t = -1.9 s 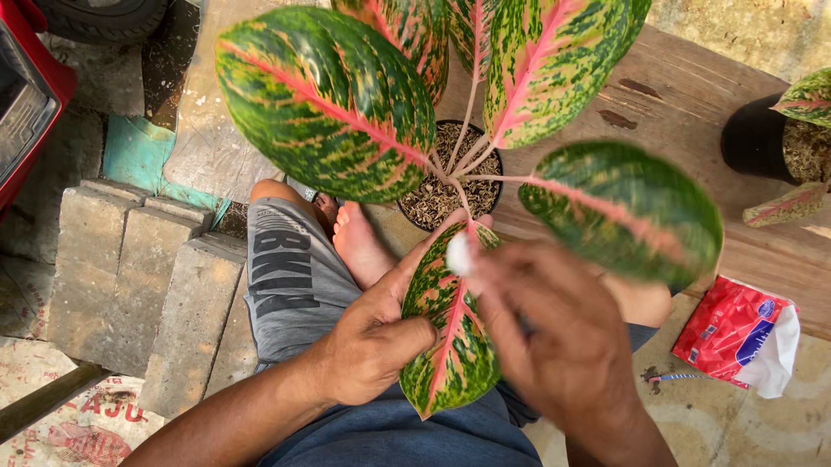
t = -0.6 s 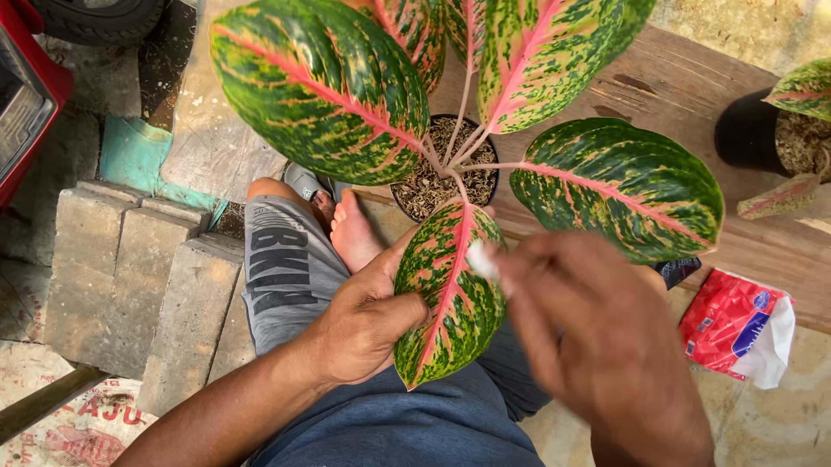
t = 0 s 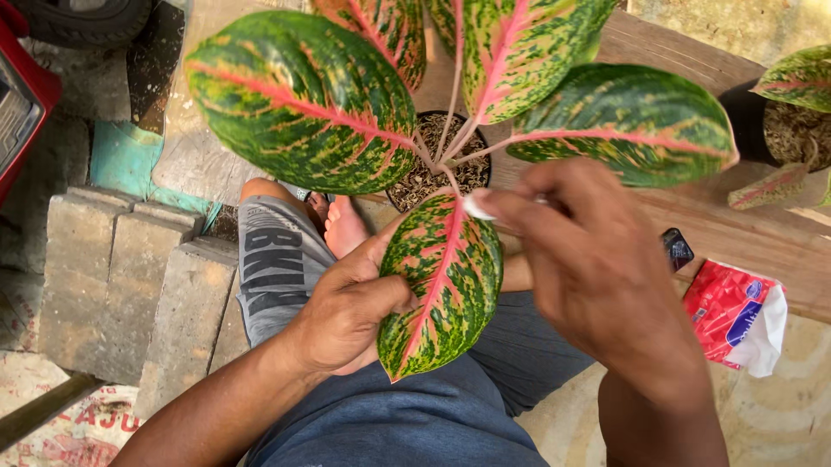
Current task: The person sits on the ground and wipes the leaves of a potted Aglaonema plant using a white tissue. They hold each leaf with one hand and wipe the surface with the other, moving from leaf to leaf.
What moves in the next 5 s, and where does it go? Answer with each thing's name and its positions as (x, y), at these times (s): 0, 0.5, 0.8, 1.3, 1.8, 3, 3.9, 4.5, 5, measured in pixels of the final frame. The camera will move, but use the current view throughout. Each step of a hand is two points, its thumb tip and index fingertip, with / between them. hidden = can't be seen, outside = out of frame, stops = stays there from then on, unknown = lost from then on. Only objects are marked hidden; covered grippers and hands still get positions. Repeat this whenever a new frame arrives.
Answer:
white tissue wad: (476, 206) (472, 227) (458, 233) (471, 233) (496, 184) (447, 303) (429, 256) (399, 338) (435, 259)
left hand: (414, 301)/(453, 208) (411, 292)/(456, 217) (412, 252)/(456, 239) (409, 252)/(453, 239) (407, 240)/(455, 223) (411, 205)/(465, 183) (389, 204)/(429, 168) (403, 210)/(473, 206) (396, 212)/(442, 180)
right hand: (525, 232)/(493, 209) (521, 250)/(493, 221) (480, 253)/(464, 219) (493, 245)/(473, 202) (500, 199)/(490, 168) (467, 325)/(455, 294) (460, 298)/(459, 281) (423, 365)/(401, 331) (474, 298)/(469, 285)

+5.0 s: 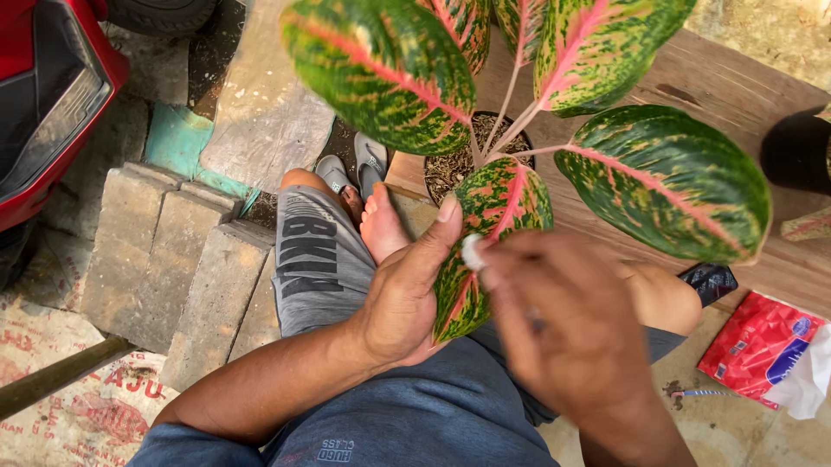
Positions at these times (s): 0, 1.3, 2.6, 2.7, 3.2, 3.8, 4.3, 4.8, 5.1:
white tissue wad: (473, 252) (415, 257) (490, 340) (469, 340) (601, 357) (649, 353) (628, 280) (549, 236) (576, 221)
potted Aglaonema with pink-veined leaves: (479, 160) (485, 166) (448, 177) (446, 174) (454, 163) (472, 149) (488, 136) (479, 133) (477, 131)
left hand: (437, 206)/(482, 180) (374, 182)/(456, 177) (420, 194)/(419, 172) (421, 186)/(421, 166) (406, 192)/(409, 175) (381, 185)/(388, 171) (412, 226)/(438, 207) (464, 237)/(485, 185) (469, 241)/(490, 185)
right hand: (507, 291)/(505, 277) (441, 291)/(434, 258) (485, 342)/(472, 321) (483, 347)/(474, 323) (608, 364)/(595, 347) (652, 364)/(644, 340) (637, 293)/(640, 265) (556, 249)/(551, 224) (582, 227)/(584, 207)

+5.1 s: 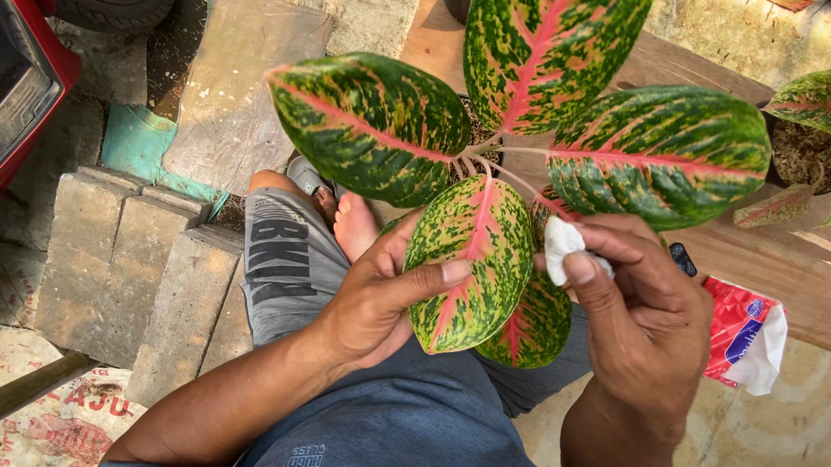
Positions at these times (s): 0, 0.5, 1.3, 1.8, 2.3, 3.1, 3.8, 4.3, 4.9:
white tissue wad: (564, 249) (496, 192) (496, 191) (454, 250) (493, 190) (520, 210) (471, 231) (476, 239) (511, 221)
left hand: (458, 271)/(478, 208) (456, 288)/(485, 200) (460, 297)/(485, 193) (460, 289)/(485, 182) (455, 289)/(480, 206) (427, 236)/(491, 206) (370, 197)/(482, 189) (386, 187)/(491, 181) (399, 189)/(496, 183)
right hand: (569, 256)/(572, 235) (506, 232)/(502, 201) (497, 217)/(494, 185) (485, 249)/(464, 220) (509, 212)/(494, 185) (554, 226)/(525, 196) (489, 257)/(476, 224) (494, 271)/(482, 240) (525, 243)/(514, 213)

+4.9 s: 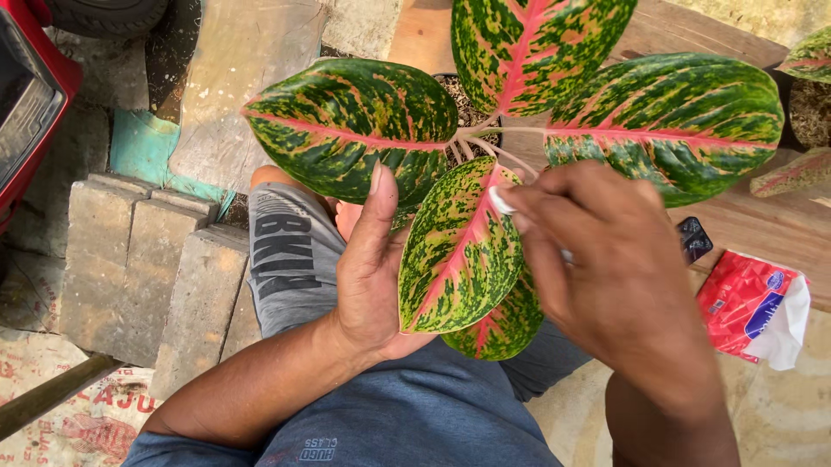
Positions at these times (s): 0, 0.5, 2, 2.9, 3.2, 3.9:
white tissue wad: (501, 200) (435, 343) (460, 236) (492, 210) (521, 172) (483, 197)
left hand: (381, 175)/(484, 161) (387, 170)/(479, 147) (379, 169)/(486, 156) (363, 179)/(495, 172) (357, 172)/(499, 167) (357, 174)/(493, 162)
right hand: (518, 222)/(503, 191) (456, 339)/(435, 292) (499, 257)/(484, 240) (503, 222)/(487, 199) (517, 190)/(495, 165) (517, 213)/(488, 191)

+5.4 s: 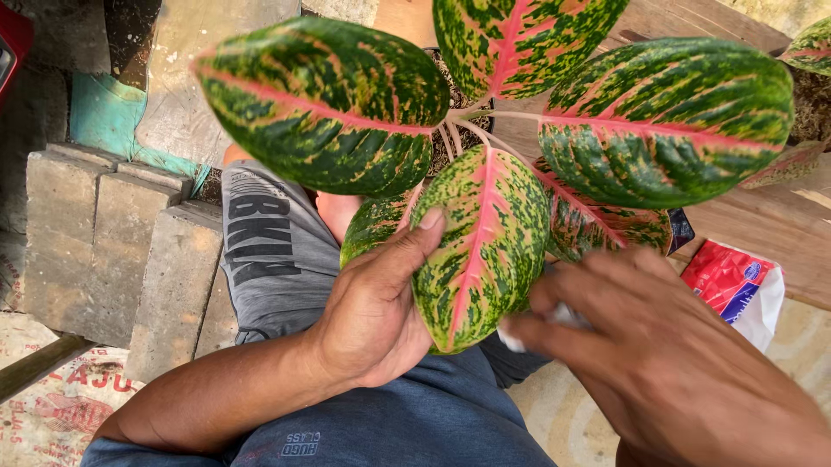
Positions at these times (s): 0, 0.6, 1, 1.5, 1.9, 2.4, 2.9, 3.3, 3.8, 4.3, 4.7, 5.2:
white tissue wad: (514, 337) (478, 154) (471, 218) (495, 355) (436, 167) (427, 230) (466, 217) (447, 273) (422, 335) (567, 222) (533, 301) (726, 228)
potted Aglaonema with pink-veined leaves: (452, 117) (447, 127) (452, 119) (446, 120) (446, 114) (452, 113) (453, 116) (455, 109) (459, 105) (462, 115) (461, 118) (440, 131)
left hand: (425, 217)/(478, 195) (384, 195)/(490, 168) (364, 186)/(489, 169) (353, 180)/(487, 168) (340, 193)/(434, 150) (347, 179)/(451, 146) (347, 178)/(482, 159) (357, 160)/(494, 170) (355, 158)/(465, 138) (445, 219)/(485, 194) (458, 225)/(489, 205) (303, 238)/(311, 250)
right hand: (577, 372)/(519, 329) (507, 177)/(487, 146) (503, 249)/(484, 215) (489, 319)/(470, 282) (479, 212)/(464, 187) (455, 243)/(421, 216) (496, 249)/(480, 219) (469, 301)/(456, 268) (455, 366)/(431, 329) (565, 254)/(571, 221) (553, 317)/(554, 279) (736, 241)/(740, 219)

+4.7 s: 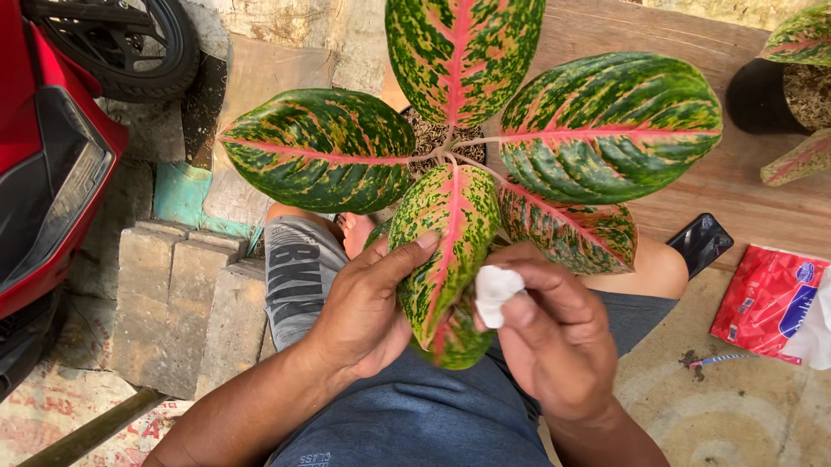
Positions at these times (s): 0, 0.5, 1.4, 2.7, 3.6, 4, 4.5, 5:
white tissue wad: (496, 293) (714, 215) hidden hidden (688, 215) (569, 197) (433, 177) (388, 196)
potted Aglaonema with pink-veined leaves: (441, 152) (424, 166) (424, 160) outside outside outside hidden hidden
potted Aglaonema with pale-veined green leaves: (788, 95) (788, 95) (788, 95) (788, 95) (755, 136) (556, 177) (418, 106) (395, 108)
left hand: (426, 236)/(456, 218) (314, 272)/(324, 283) (366, 193)/(372, 187) (421, 156)/(416, 151) (293, 226)/(253, 205) (310, 212)/(266, 189) (342, 199)/(334, 185) (363, 144)/(363, 131)
right hand: (516, 306)/(509, 270) (726, 226)/(725, 204) (502, 183)/(494, 167) (678, 124)/(649, 129) (707, 190)/(685, 186) (543, 252)/(530, 247) (437, 156)/(428, 163) (383, 169)/(378, 173)

